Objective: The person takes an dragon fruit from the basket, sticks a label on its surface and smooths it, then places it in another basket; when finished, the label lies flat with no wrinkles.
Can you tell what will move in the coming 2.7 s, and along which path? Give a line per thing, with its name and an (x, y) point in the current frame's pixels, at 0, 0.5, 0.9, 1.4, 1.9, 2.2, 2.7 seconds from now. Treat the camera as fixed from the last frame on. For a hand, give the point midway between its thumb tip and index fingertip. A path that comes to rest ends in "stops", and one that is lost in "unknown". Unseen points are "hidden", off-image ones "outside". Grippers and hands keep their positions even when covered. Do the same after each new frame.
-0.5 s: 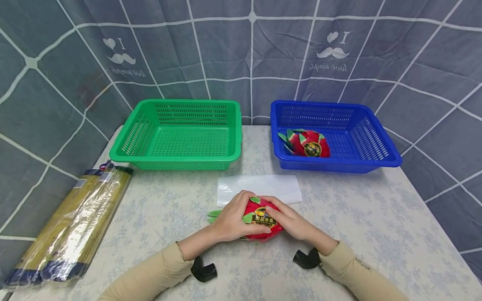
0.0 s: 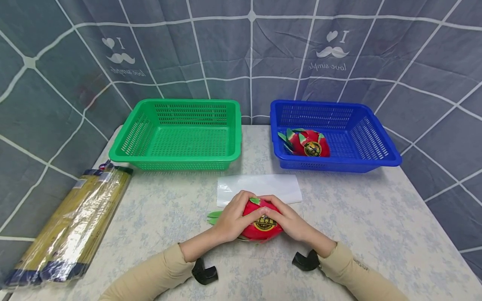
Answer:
red dragon fruit with a round label: (256, 220) (257, 220) (258, 220) (257, 221) (258, 221) (264, 227) (350, 158)
left hand: (259, 207) (254, 202) (260, 213) (259, 214) (258, 207) (257, 191) (269, 160)
right hand: (257, 205) (259, 203) (257, 217) (261, 213) (264, 219) (275, 221) (364, 161)

